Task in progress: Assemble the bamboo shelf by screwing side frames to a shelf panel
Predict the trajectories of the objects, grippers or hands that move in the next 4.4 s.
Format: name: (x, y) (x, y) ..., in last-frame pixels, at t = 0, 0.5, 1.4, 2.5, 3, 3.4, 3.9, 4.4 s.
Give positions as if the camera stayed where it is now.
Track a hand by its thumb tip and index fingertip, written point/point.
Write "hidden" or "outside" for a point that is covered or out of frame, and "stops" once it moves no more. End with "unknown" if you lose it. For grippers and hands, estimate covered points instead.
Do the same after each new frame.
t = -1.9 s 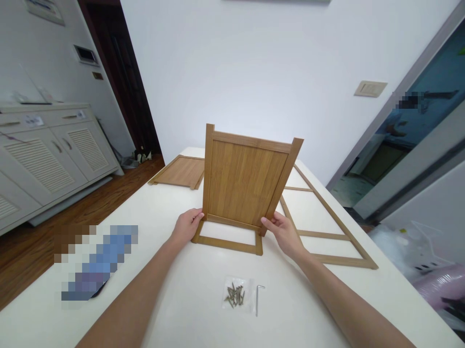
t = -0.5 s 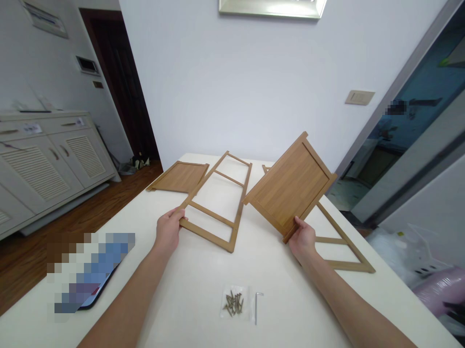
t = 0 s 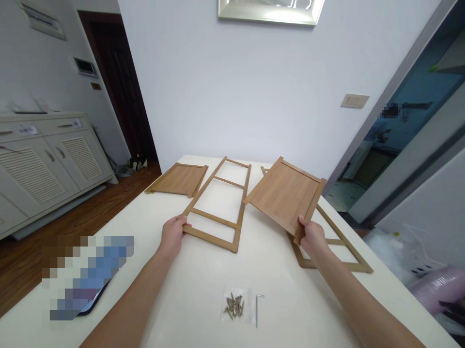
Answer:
bamboo shelf panel: (286, 196) (321, 224) (314, 238) (310, 238) (306, 237) (309, 239) (315, 241) (293, 199)
bamboo ladder-shaped side frame: (222, 198) (222, 199) (223, 200) (212, 195) (222, 190) (224, 189) (221, 188) (219, 187)
left hand: (187, 217)/(186, 216) (189, 218)/(187, 217) (190, 219)/(188, 218) (181, 204)/(175, 192) (209, 216)/(210, 214) (213, 221)/(209, 236) (206, 218)/(204, 232) (207, 218)/(206, 228)
right hand: (297, 216)/(299, 215) (336, 240)/(343, 239) (333, 260)/(345, 273) (344, 244)/(350, 241) (327, 222)/(334, 213) unknown

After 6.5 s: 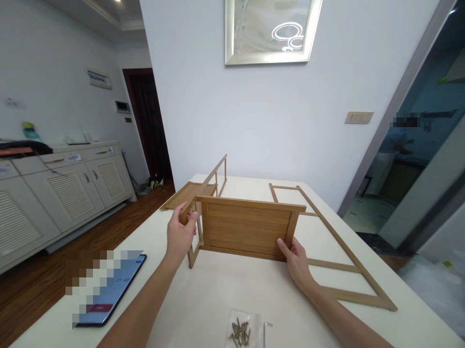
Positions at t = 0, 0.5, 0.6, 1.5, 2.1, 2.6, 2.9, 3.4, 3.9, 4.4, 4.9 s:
bamboo shelf panel: (248, 228) (252, 227) (255, 228) (263, 228) (263, 228) (261, 228) (261, 231) (256, 229) (248, 230) (253, 229) (256, 228)
left hand: (197, 211)/(192, 206) (204, 223)/(199, 235) (201, 222)/(195, 238) (203, 224)/(198, 240) (206, 225)/(198, 240) (206, 225)/(200, 240) (207, 226)/(204, 229) (206, 226)/(204, 235) (207, 229)/(203, 235) (209, 227)/(205, 233) (198, 221)/(198, 225)
right hand: (279, 237)/(276, 234) (285, 249)/(280, 237) (286, 248)/(284, 241) (286, 244)/(288, 242) (287, 246)/(289, 245) (287, 246)/(290, 246) (288, 248)/(291, 248) (290, 250)/(288, 244) (293, 254)/(288, 243) (291, 252)/(289, 244) (290, 250)/(288, 243)

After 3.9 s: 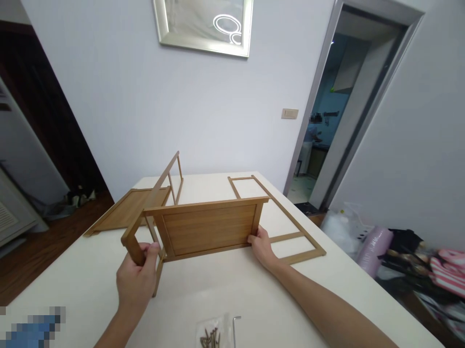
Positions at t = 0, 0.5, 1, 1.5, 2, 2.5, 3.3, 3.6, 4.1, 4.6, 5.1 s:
bamboo shelf panel: (209, 228) (214, 226) (217, 224) (222, 222) (222, 223) (221, 223) (216, 226) (217, 227) (216, 227) (215, 227) (212, 227)
bamboo ladder-shaped side frame: (161, 199) (162, 198) (154, 200) (147, 203) (153, 200) (156, 199) (157, 198) (159, 197) (156, 200) (161, 199) (166, 196)
left hand: (156, 243)/(153, 252) (158, 241)/(155, 248) (142, 237)/(145, 241) (140, 237)/(142, 254) (151, 237)/(150, 250) (152, 238)/(155, 236) (154, 237)/(157, 233) (156, 237)/(159, 231) (153, 236)/(143, 232) (149, 214)/(145, 198) (151, 210)/(155, 212)
right hand: (252, 239)/(248, 230) (251, 238)/(249, 231) (250, 236)/(248, 231) (248, 235)/(248, 232) (248, 237)/(248, 233) (248, 237)/(249, 232) (247, 235)/(244, 227) (246, 234)/(244, 226) (245, 233)/(244, 225) (246, 233)/(244, 223) (246, 234)/(244, 221)

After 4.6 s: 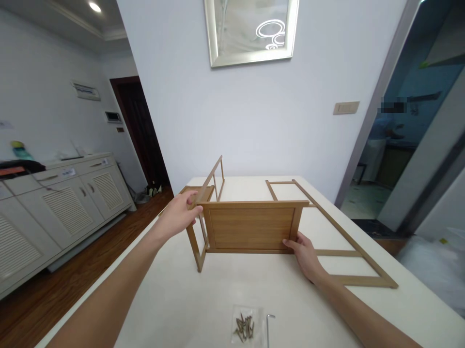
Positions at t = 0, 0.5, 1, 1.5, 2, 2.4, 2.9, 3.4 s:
bamboo ladder-shaped side frame: (313, 225) (313, 225) (313, 225) (309, 225) (314, 225) (322, 220) (310, 211) (301, 205)
left hand: (202, 206)/(198, 193) (203, 203)/(205, 205) stops
right hand: (283, 239)/(282, 229) (284, 239)/(281, 227) (301, 243)/(297, 234) (371, 272)/(376, 269) (380, 266)/(386, 271) (394, 246)/(396, 249) (356, 228)/(350, 225) (336, 221)/(332, 217)

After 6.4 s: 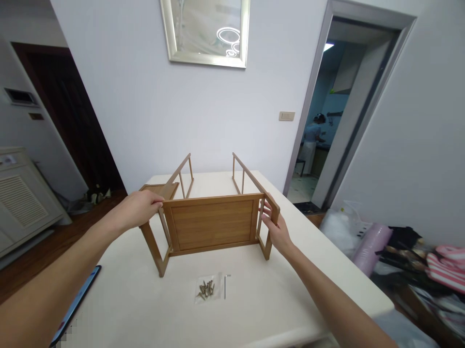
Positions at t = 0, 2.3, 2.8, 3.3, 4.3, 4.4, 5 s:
right hand: (263, 213)/(268, 194) (265, 219)/(267, 203) (262, 220)/(264, 205) (262, 219)/(265, 204) (257, 224)/(264, 205) (257, 225)/(265, 205) (263, 225)/(267, 208)

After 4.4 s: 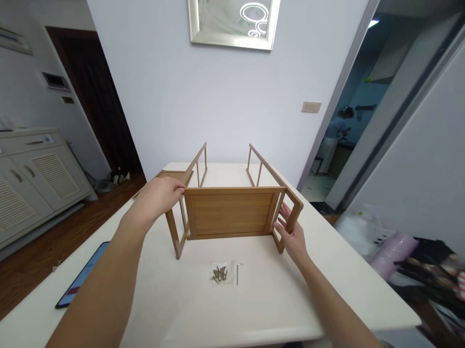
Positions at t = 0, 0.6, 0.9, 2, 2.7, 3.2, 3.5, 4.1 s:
right hand: (276, 220)/(284, 200) (282, 220)/(287, 203) (286, 218)/(289, 204) (283, 218)/(282, 208) (284, 219)/(284, 215) (285, 218)/(282, 217) (286, 218)/(285, 206) (281, 223)/(280, 206)

